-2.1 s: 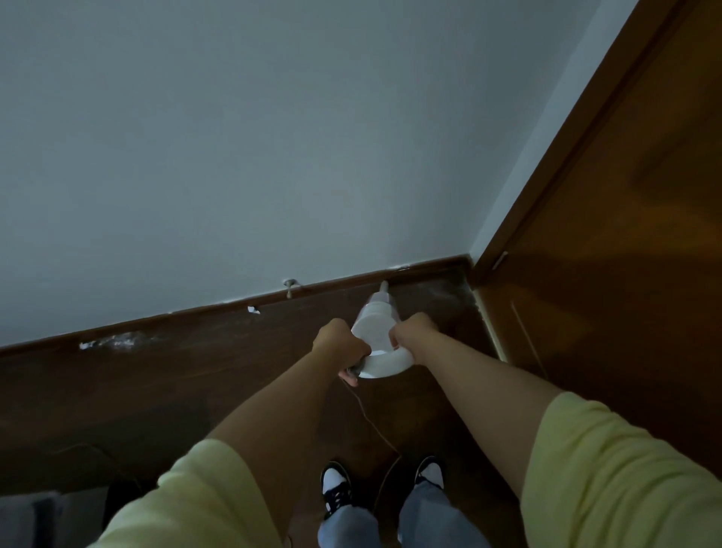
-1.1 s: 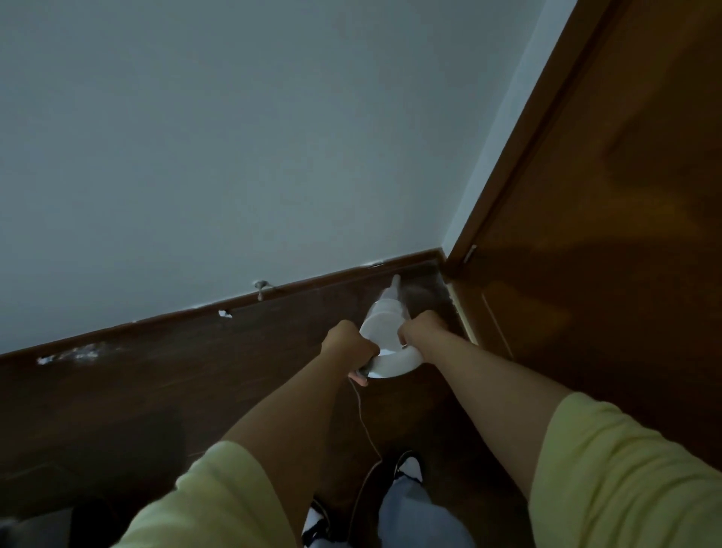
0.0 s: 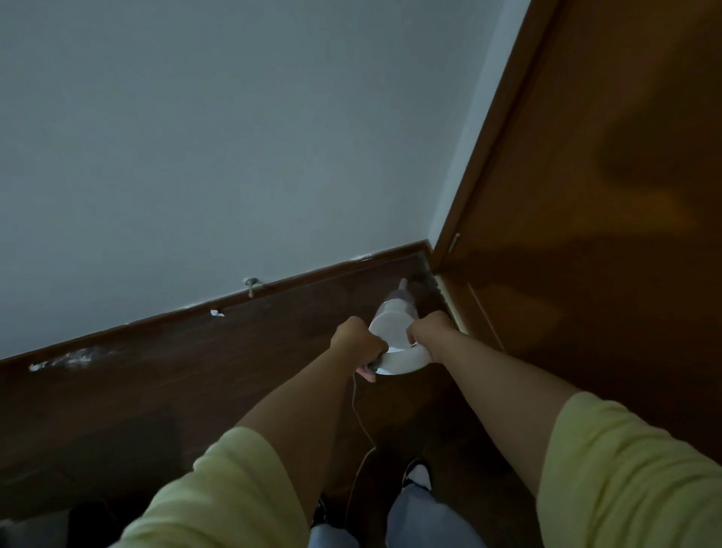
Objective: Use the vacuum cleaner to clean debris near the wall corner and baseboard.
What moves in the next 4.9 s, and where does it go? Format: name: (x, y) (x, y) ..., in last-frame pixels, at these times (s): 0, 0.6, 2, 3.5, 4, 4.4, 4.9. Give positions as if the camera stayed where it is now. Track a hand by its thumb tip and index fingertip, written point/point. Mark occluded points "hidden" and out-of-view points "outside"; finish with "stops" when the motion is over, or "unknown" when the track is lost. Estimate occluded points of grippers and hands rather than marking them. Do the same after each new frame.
white handheld vacuum cleaner: (396, 329) (427, 327) (409, 343) (333, 321) (250, 347) (213, 360) (252, 349)
left hand: (380, 349)/(367, 351) (415, 348)/(401, 349) (396, 369)/(384, 369) (317, 348)/(310, 357) (230, 374)/(228, 383) (192, 388)/(187, 396) (230, 371)/(225, 377)
right hand: (413, 332)/(426, 326) (447, 330)/(459, 324) (429, 346)/(440, 336) (349, 309)/(355, 306) (266, 336)/(279, 324) (230, 353)/(242, 342) (273, 348)/(286, 339)

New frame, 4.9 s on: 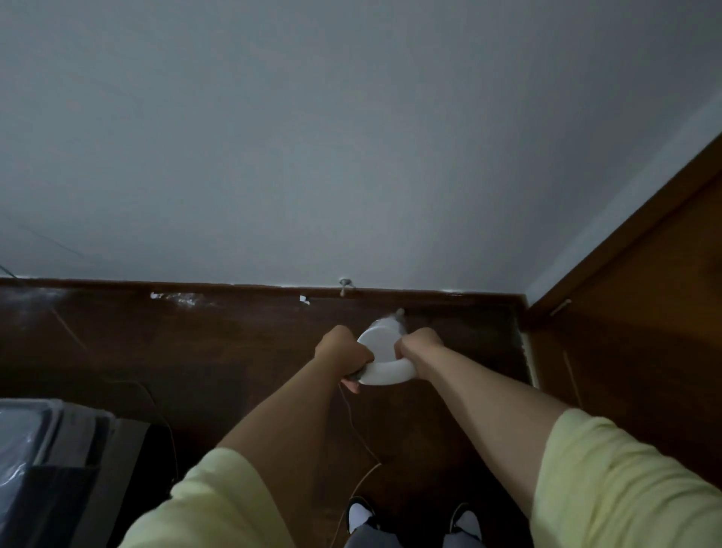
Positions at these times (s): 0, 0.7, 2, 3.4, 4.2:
white handheld vacuum cleaner: (382, 346) (521, 354) (475, 343) (442, 339) (421, 338)
left hand: (364, 359)/(354, 362) (509, 375)/(491, 377) (460, 361)/(445, 362) (425, 356)/(411, 358) (403, 357)/(390, 363)
right hand: (401, 351)/(408, 347) (547, 355)/(544, 351) (501, 338)/(503, 328) (467, 338)/(473, 324) (447, 336)/(453, 328)

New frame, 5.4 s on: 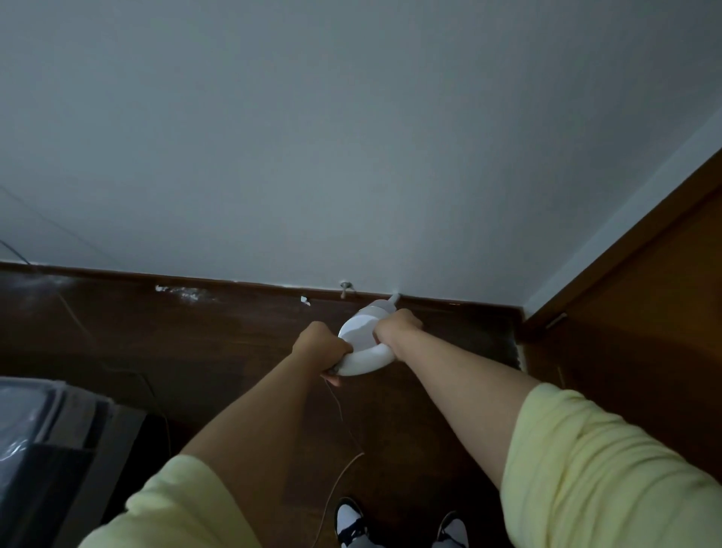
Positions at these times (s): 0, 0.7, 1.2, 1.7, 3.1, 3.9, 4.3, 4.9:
white handheld vacuum cleaner: (365, 334) (322, 333) (342, 336) (489, 350) (445, 339) (479, 351) (490, 347) (487, 348)
left hand: (347, 349)/(338, 351) (305, 348)/(297, 349) (323, 356)/(314, 361) (480, 369)/(464, 368) (424, 350)/(416, 358) (464, 362)/(448, 364) (473, 362)/(465, 370) (475, 362)/(458, 365)

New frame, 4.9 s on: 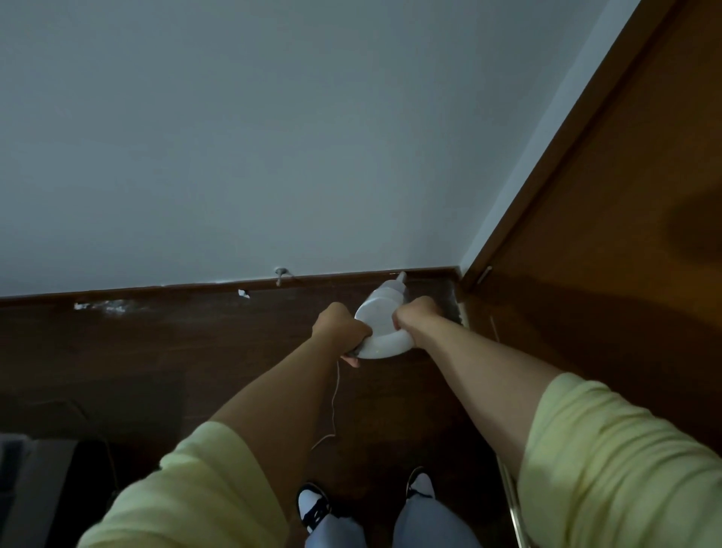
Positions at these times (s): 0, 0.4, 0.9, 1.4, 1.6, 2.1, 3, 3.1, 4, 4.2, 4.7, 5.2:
white handheld vacuum cleaner: (380, 316) (370, 316) (360, 317) (344, 320) (337, 322) (310, 334) (272, 326) (269, 325) (175, 355) (154, 361) (207, 347) (281, 333)
left hand: (365, 333)/(353, 338) (355, 334)/(345, 339) (347, 337)/(339, 340) (332, 342)/(321, 345) (325, 345)/(315, 347) (294, 360)/(286, 362) (259, 349)/(250, 356) (255, 347)/(248, 355) (158, 382)/(156, 385) (136, 388)/(134, 388) (186, 369)/(184, 370) (262, 351)/(257, 355)
right hand: (400, 316)/(406, 315) (393, 314)/(396, 313) (384, 312)/(389, 308) (367, 316)/(375, 311) (360, 319)/(370, 310) (332, 331)/(343, 321) (293, 321)/(309, 301) (288, 319)/(306, 296) (190, 351)/(206, 343) (170, 356)/(188, 346) (223, 344)/(237, 340) (299, 331)/(308, 327)

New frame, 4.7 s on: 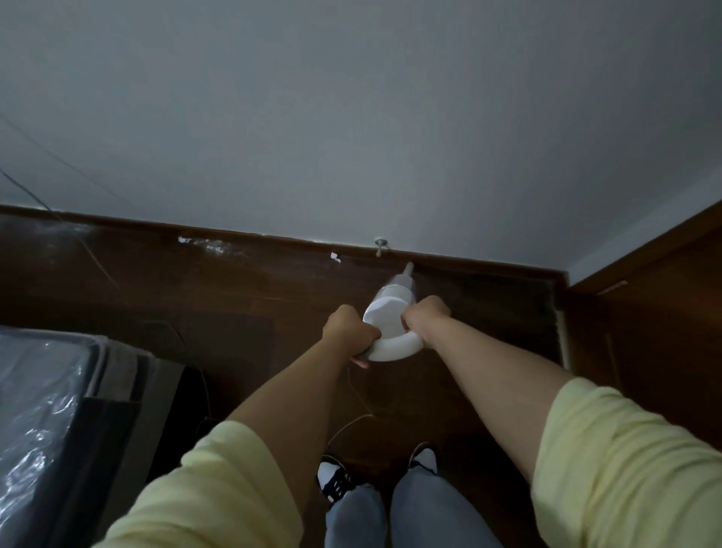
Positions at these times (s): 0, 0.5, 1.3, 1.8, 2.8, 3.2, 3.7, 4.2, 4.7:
white handheld vacuum cleaner: (389, 318) (467, 319) (295, 319) (263, 318) (199, 308) (174, 301) (215, 299) (197, 307) (92, 309)
left hand: (374, 336)/(364, 336) (454, 336)/(439, 336) (275, 340)/(270, 337) (242, 341)/(238, 337) (181, 330)/(178, 330) (154, 321)/(152, 320) (192, 319)/(191, 318) (168, 324)/(171, 321) (60, 330)/(62, 328)
right hand: (407, 318)/(413, 315) (489, 321)/(489, 318) (312, 322)/(321, 317) (282, 321)/(293, 316) (216, 309)/(230, 302) (191, 301)/(205, 295) (232, 303)/(247, 299) (212, 311)/(225, 309) (108, 315)/(127, 311)

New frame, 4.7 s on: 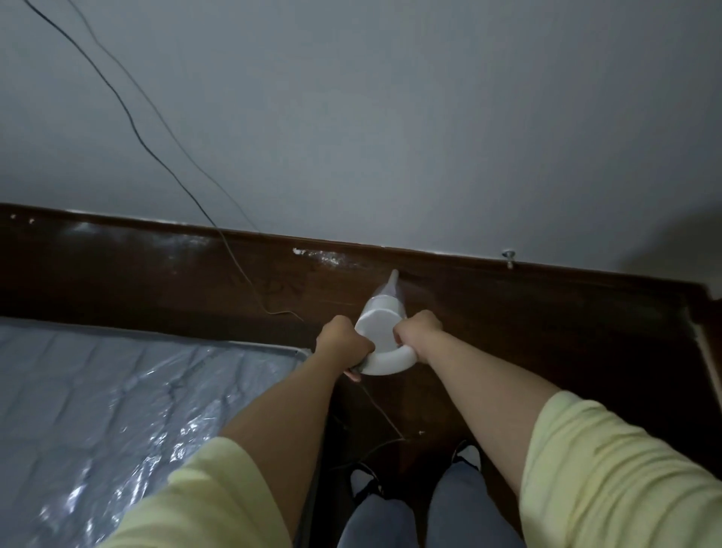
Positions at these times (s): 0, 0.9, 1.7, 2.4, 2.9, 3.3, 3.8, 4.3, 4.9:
white handheld vacuum cleaner: (381, 328) (556, 323) (449, 300) (337, 296) (406, 276) (447, 270) (445, 267) (420, 270) (401, 271)
left hand: (366, 349)/(357, 347) (544, 337)/(524, 335) (435, 309)/(419, 312) (320, 307)/(311, 304) (386, 290)/(373, 289) (429, 283)/(415, 285) (426, 278)/(411, 281) (399, 283)/(386, 284) (380, 282)/(369, 283)
right hand: (400, 334)/(403, 329) (577, 331)/(579, 330) (465, 304)/(467, 305) (358, 298)/(363, 296) (424, 280)/(433, 279) (468, 271)/(478, 268) (465, 267)/(479, 262) (443, 267)/(455, 265) (423, 269)/(440, 263)

